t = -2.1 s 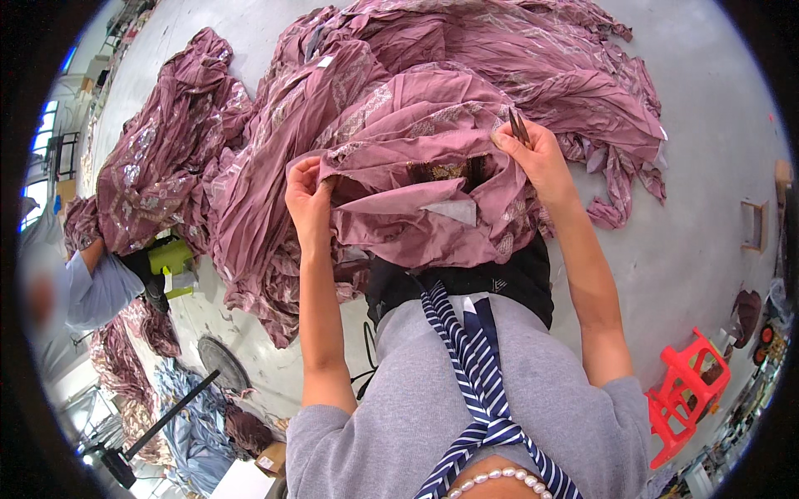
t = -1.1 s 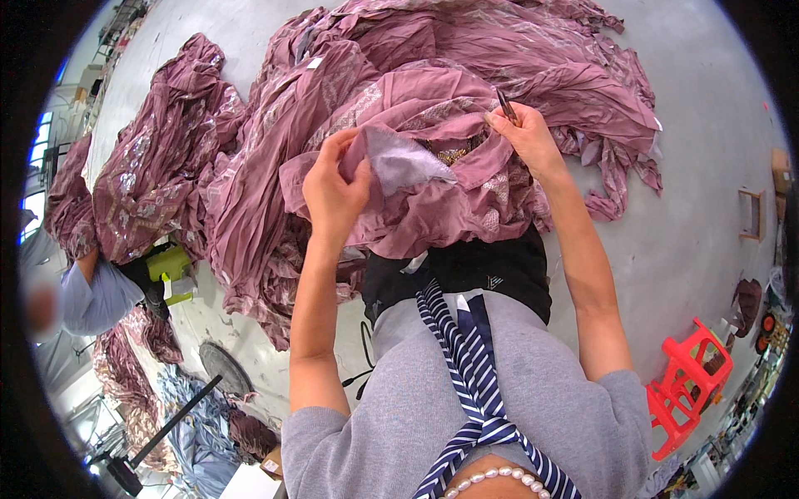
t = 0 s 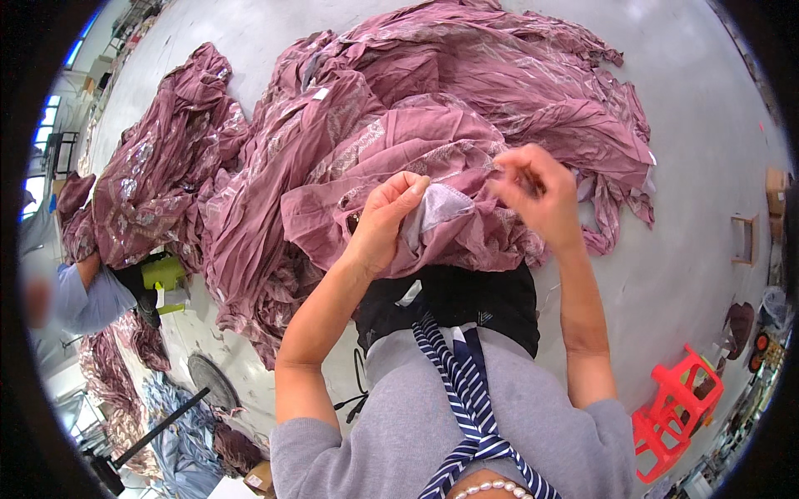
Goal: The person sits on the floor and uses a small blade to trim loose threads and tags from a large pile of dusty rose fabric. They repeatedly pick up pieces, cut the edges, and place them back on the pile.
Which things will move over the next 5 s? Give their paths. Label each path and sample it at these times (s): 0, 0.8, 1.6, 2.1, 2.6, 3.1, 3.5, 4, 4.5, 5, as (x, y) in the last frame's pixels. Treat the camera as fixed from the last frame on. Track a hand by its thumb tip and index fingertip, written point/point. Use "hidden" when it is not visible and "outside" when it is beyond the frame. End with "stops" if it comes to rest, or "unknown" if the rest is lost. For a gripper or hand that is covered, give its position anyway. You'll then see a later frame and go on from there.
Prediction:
dusty rose patterned garment: (418, 181) (416, 181) (416, 181) (415, 183) (406, 198) (394, 203) (395, 210) (407, 207) (421, 200) (418, 199)
small black thread snips: (529, 185) (511, 211) (491, 211) (522, 202) (595, 169) (405, 259) (453, 231) (512, 262) (530, 199) (494, 217)
left hand: (420, 181)/(426, 189) (431, 186)/(441, 187) (428, 183)/(440, 183) (432, 177)/(440, 186) (474, 198)/(471, 197) (533, 293)/(541, 285) (474, 322)/(467, 306) (423, 235)/(449, 211) (449, 262)/(445, 246) (441, 228)/(437, 221)
right hand: (494, 186)/(501, 168) (509, 224)/(520, 198) (491, 224)/(505, 202) (501, 208)/(517, 188) (564, 159)/(559, 157) (404, 275)/(410, 248) (437, 244)/(439, 234) (512, 262)/(493, 250) (509, 207)/(506, 213) (496, 228)/(505, 207)

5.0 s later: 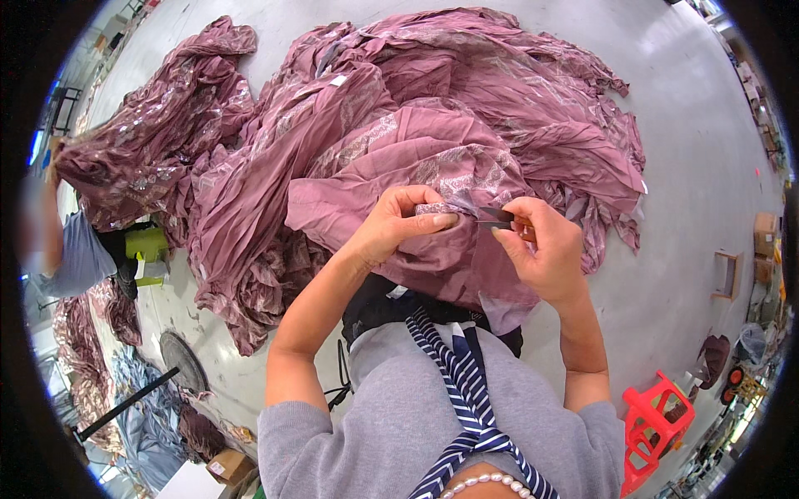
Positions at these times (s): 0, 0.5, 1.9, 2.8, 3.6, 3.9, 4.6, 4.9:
small black thread snips: (498, 218) (489, 208) (415, 322) (435, 287) (434, 252) (432, 251) (437, 250) (461, 258)
left hand: (445, 224)/(442, 216) (450, 227)/(445, 221) (322, 202)/(312, 198) (354, 262)/(362, 260) (390, 245)/(402, 254) (395, 250)/(406, 262) (397, 251)/(404, 265) (383, 241)/(394, 230)
right hand: (499, 229)/(510, 210) (482, 219)/(503, 200) (421, 325)/(414, 311) (447, 285)/(448, 275) (434, 265)/(446, 245) (434, 261)/(445, 244) (441, 258)/(452, 241) (464, 272)/(477, 253)

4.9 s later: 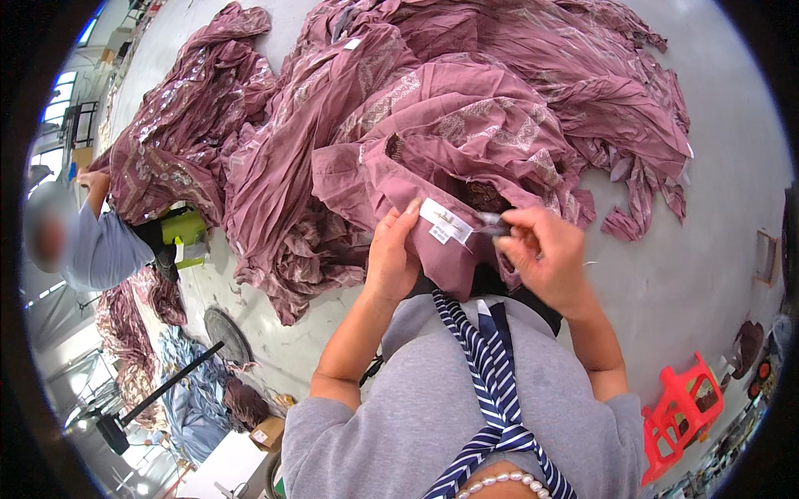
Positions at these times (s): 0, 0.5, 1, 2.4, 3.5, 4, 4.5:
small black thread snips: (493, 225) (490, 231) (489, 231) (477, 235) (485, 238) (469, 240) hidden
left hand: (410, 207)/(423, 195) (401, 207)/(420, 192) (405, 206)/(421, 192) (417, 209)/(428, 197) (395, 208)/(403, 200) (403, 209)/(414, 196) (382, 220)/(391, 210)
right hand: (497, 240)/(511, 220) (487, 243)/(501, 227) (488, 245)/(505, 224) (478, 252)/(491, 228) (485, 254)/(498, 230) (469, 255)/(482, 232) (578, 181)/(581, 172)

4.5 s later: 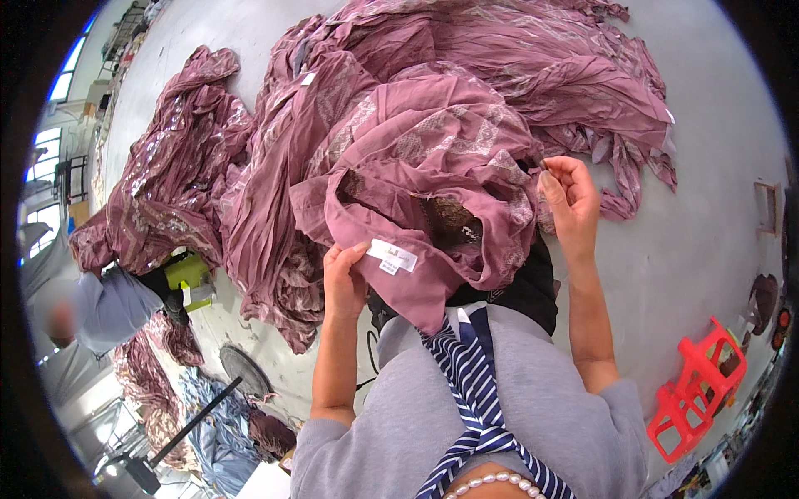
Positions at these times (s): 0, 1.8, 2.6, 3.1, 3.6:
dusty rose patterned garment: (424, 177) (424, 183) (449, 169) (442, 155) (453, 157)
small black thread snips: hidden hidden hidden (441, 264) (532, 214)
left hand: (359, 246)/(367, 234) (261, 262)/(257, 254) (454, 191)/(447, 161) (490, 189)/(488, 170) (461, 208)/(459, 201)
right hand: (543, 176)/(545, 165) (545, 153)/(547, 142) (451, 253)/(435, 224) (454, 262)/(445, 248) (511, 220)/(530, 198)

